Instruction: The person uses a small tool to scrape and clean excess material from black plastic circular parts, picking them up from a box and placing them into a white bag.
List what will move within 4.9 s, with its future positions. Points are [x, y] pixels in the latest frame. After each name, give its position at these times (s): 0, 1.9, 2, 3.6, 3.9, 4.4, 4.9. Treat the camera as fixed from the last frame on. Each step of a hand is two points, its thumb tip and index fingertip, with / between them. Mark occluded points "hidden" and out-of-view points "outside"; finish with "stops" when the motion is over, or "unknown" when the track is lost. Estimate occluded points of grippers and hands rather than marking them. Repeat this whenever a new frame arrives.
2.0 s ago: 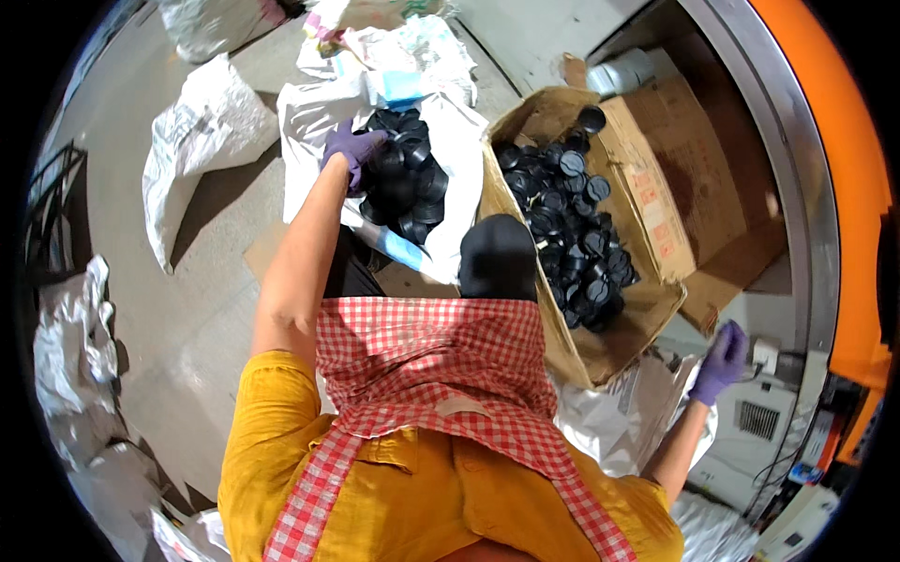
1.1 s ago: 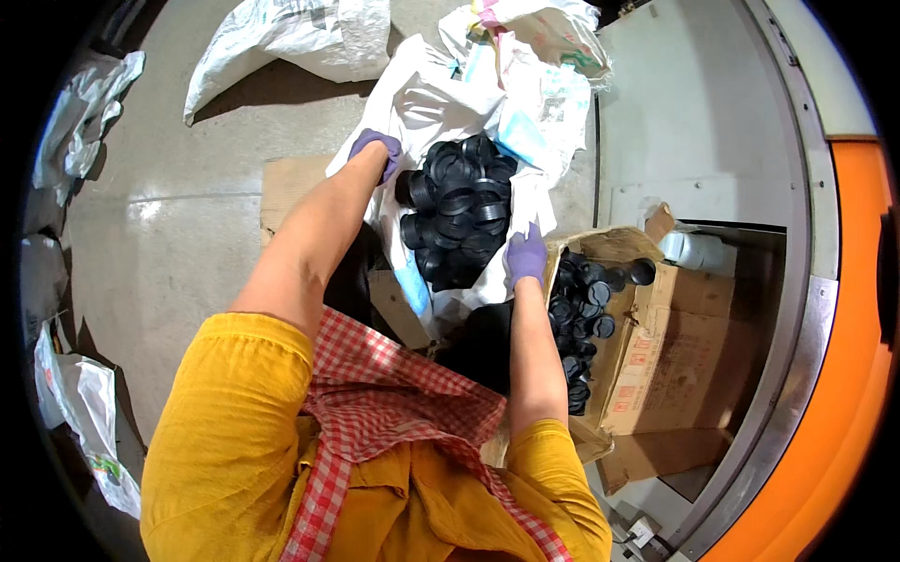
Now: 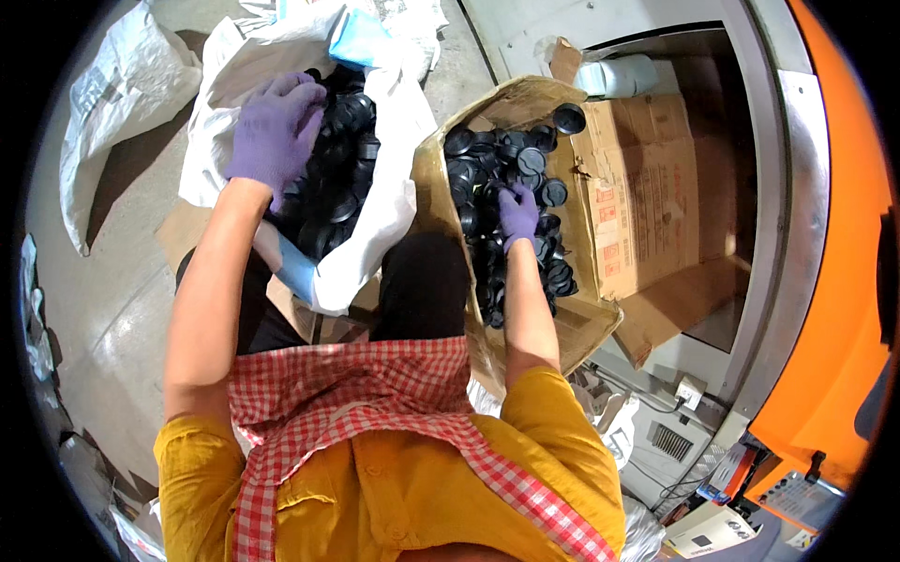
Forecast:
cluster of black plastic caps: hidden [515, 288] [520, 293] [443, 392] [430, 343] hidden hidden
left hand: [311, 111]/[317, 92] [411, 242]/[418, 221] [433, 271]/[441, 250] [439, 401]/[450, 364] [418, 348]/[454, 323] [382, 308]/[398, 265] [388, 340]/[395, 305]
right hand: [503, 193]/[515, 187] [504, 303]/[500, 299] [506, 308]/[501, 303] [488, 348]/[490, 330] [517, 284]/[508, 281] [459, 302]/[465, 295] [504, 312]/[514, 302]

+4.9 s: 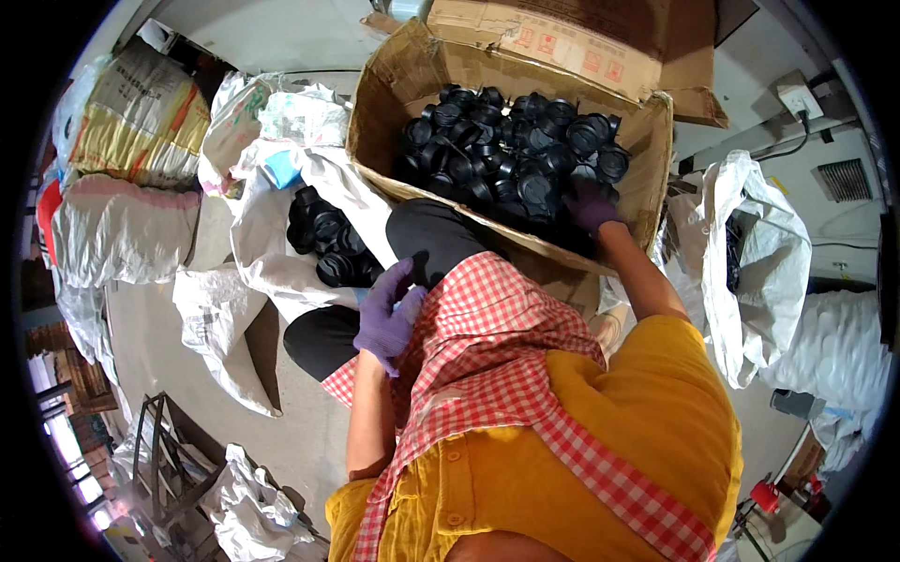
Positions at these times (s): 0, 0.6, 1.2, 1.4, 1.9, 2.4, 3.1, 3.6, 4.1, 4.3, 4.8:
cluster of black plastic caps: [574, 197] [443, 283] [445, 350] [330, 339] [422, 284] hidden hidden hidden hidden hidden hidden
cluster of black plastic caps: hidden hidden hidden hidden hidden [466, 191] [411, 283] [438, 337] [411, 306] [441, 290] hidden
thin black stick-like tool: hidden hidden [457, 310] [482, 265] hidden hidden hidden [446, 316] [445, 233] [458, 224] [521, 176]
left hand: [419, 293]/[409, 267] [429, 299]/[426, 265] [397, 356]/[390, 329] [338, 333]/[317, 292] [419, 298]/[423, 258] [393, 283]/[367, 243] [383, 300]/[409, 266] [417, 350]/[428, 331] [409, 328]/[403, 290] [433, 295]/[422, 254] [350, 281]/[312, 247]
right hand: [566, 195]/[570, 180] [480, 248]/[458, 215] [473, 366]/[472, 374] [461, 320]/[445, 321] [459, 193]/[445, 183] [461, 198]/[468, 196] [454, 273]/[429, 249] [463, 348]/[469, 341] [412, 256]/[410, 264] [427, 229]/[414, 207] [529, 181]/[524, 168]

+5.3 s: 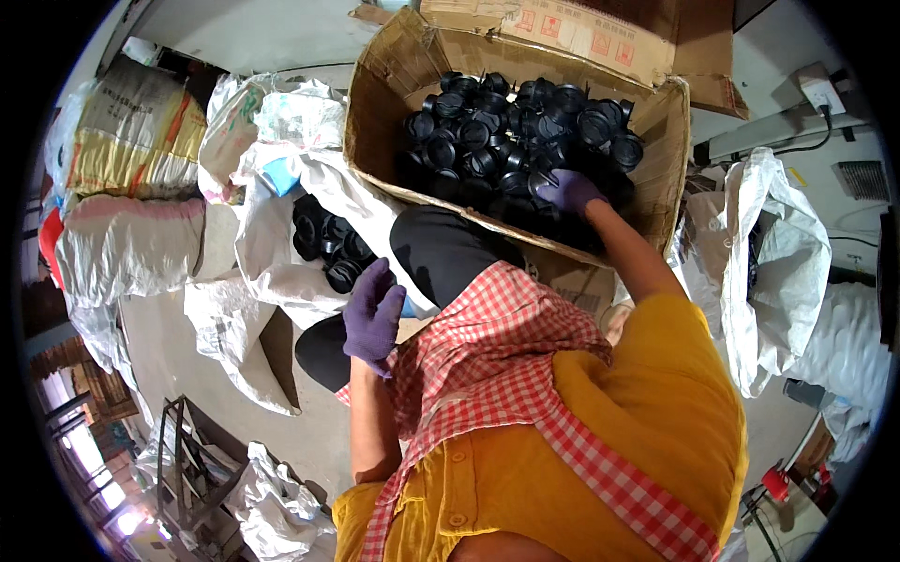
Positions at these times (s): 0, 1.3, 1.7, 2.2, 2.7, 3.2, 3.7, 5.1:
cluster of black plastic caps: [546, 190] [469, 392] [413, 344] [438, 291] hidden hidden hidden hidden
cluster of black plastic caps: hidden hidden hidden hidden [505, 209] [478, 202] [420, 314] [444, 353]
thin black stick-like tool: [546, 178] [469, 354] [441, 275] [439, 223] [444, 244] [449, 267] [455, 293] [524, 149]
left hand: [398, 291]/[387, 264] [402, 400]/[400, 379] [401, 366]/[387, 326] [436, 313]/[440, 274] [383, 300]/[343, 257] [384, 274]/[401, 242] [412, 319]/[407, 278] [443, 349]/[448, 328]
right hand: [541, 193]/[546, 188] [491, 397]/[500, 395] [425, 311]/[426, 314] [448, 205]/[436, 195] [522, 209]/[508, 199] [494, 228]/[486, 198] [454, 315]/[434, 280] [498, 158]/[502, 155]

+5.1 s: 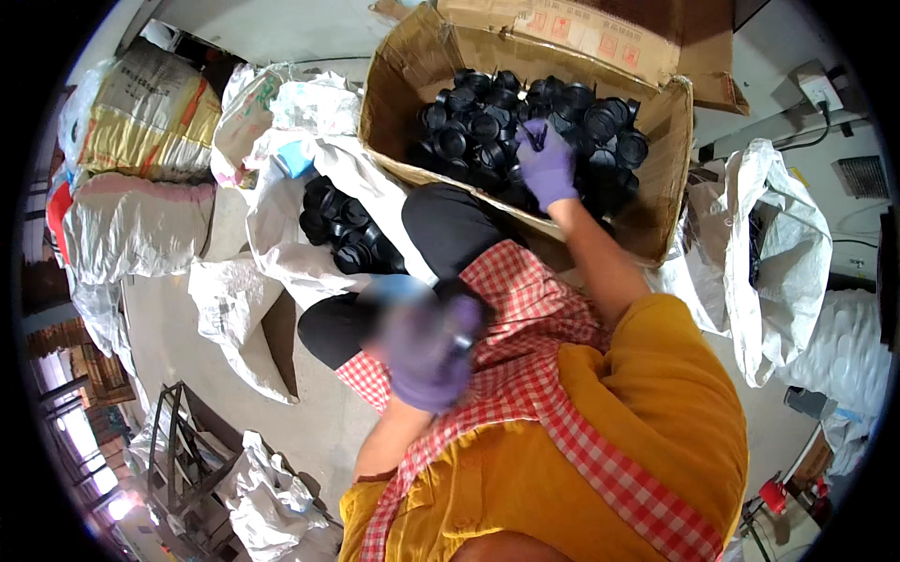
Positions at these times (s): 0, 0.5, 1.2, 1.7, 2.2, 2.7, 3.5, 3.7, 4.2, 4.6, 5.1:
cluster of black plastic caps: hidden hidden [487, 185] [462, 213] [423, 291] [475, 376] [465, 290] [442, 270] [366, 241] hidden hidden
cluster of black plastic caps: hidden hidden hidden hidden hidden hidden hidden hidden hidden [487, 139] [433, 158]
thin black stick-like tool: [536, 138] hidden hidden [482, 273] [471, 275] [474, 339] [459, 219] [455, 203] [500, 119] [496, 133] [487, 159]
left hand: [450, 318]/[456, 294] [393, 276]/[375, 245] [405, 280]/[396, 252] [403, 227]/[432, 204] [422, 297]/[425, 265] [437, 399]/[450, 397] [450, 298]/[444, 257] [442, 281]/[451, 245] [377, 246]/[352, 211] [381, 277]/[358, 245] [406, 214]/[363, 183]
right hand: [511, 145]/[515, 142] [521, 178]/[527, 171] [486, 189]/[490, 185] [469, 264]/[451, 253] [463, 287]/[445, 269] [486, 379]/[446, 369] [431, 243]/[431, 235] [422, 219]/[429, 215] [490, 121]/[496, 115] [479, 135]/[489, 129] [461, 171]/[458, 169]

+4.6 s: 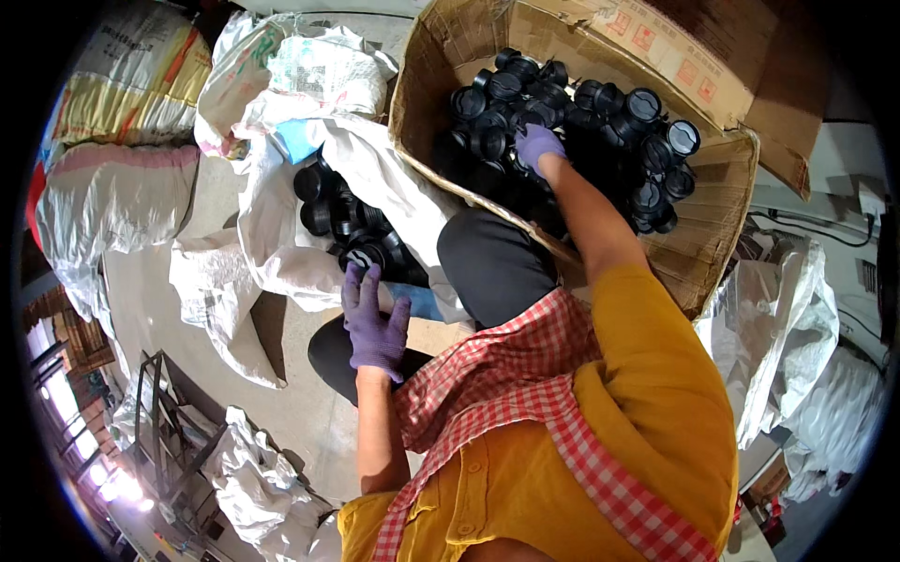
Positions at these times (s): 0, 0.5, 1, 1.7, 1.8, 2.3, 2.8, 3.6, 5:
cluster of black plastic caps: [523, 136] [493, 188] [471, 386] [485, 423] [348, 435] [488, 388] [390, 407] hidden hidden
thin black stick-like tool: [557, 154] [559, 202] [509, 375] [521, 414] [555, 372] [515, 316] [565, 176] hidden hidden
left hand: [402, 303]/[377, 266] [455, 261]/[397, 206] [466, 376]/[476, 346] [418, 428]/[435, 419] [366, 434]/[368, 418] [488, 392]/[487, 356] [398, 400]/[379, 410] [380, 260]/[369, 237] [383, 262]/[377, 241]
right hand: [516, 131]/[526, 124] [526, 211]/[521, 206] [512, 366]/[467, 365] [538, 430]/[528, 419] [545, 402]/[534, 393] [475, 327]/[473, 319] [551, 191]/[560, 175] [814, 272]/[818, 268] [599, 233]/[604, 209]

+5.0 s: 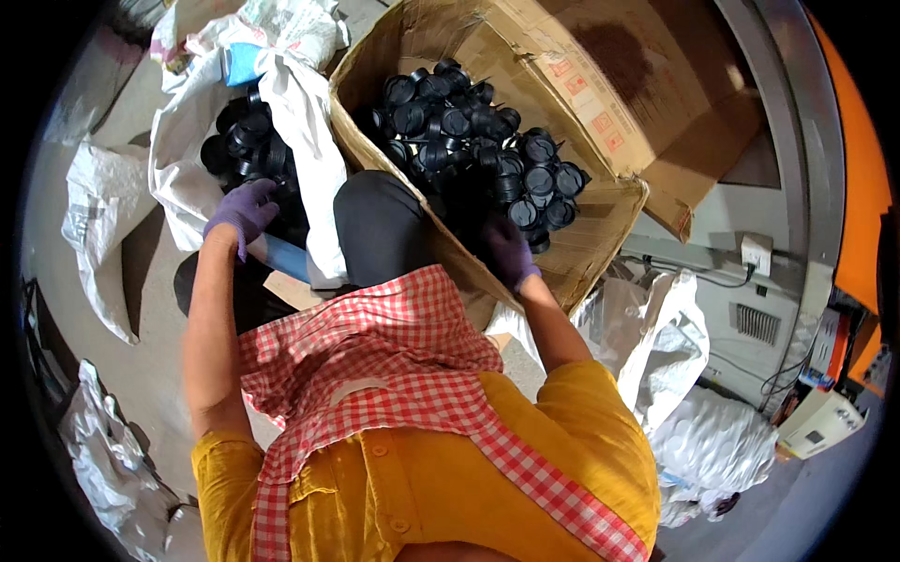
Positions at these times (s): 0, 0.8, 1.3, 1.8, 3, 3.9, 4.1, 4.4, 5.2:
cluster of black plastic caps: [481, 225] [383, 325] [317, 373] [391, 315] hidden hidden hidden hidden hidden
cluster of black plastic caps: hidden hidden hidden hidden [402, 241] [383, 382] [452, 379] [361, 332] hidden
left hand: [272, 207]/[272, 186] [368, 322]/[381, 290] [323, 376]/[332, 355] [392, 324]/[400, 277] [369, 240]/[376, 206] [318, 381]/[343, 375] [188, 344]/[189, 316] [334, 329]/[344, 263] [287, 255]/[265, 192]
right hand: [480, 236]/[488, 217] [416, 305]/[418, 283] [424, 378]/[426, 386] [408, 248]/[403, 228] [443, 253]/[443, 237] [374, 386]/[371, 380] [403, 365]/[404, 366] [370, 264]/[365, 265] [515, 198]/[518, 193]

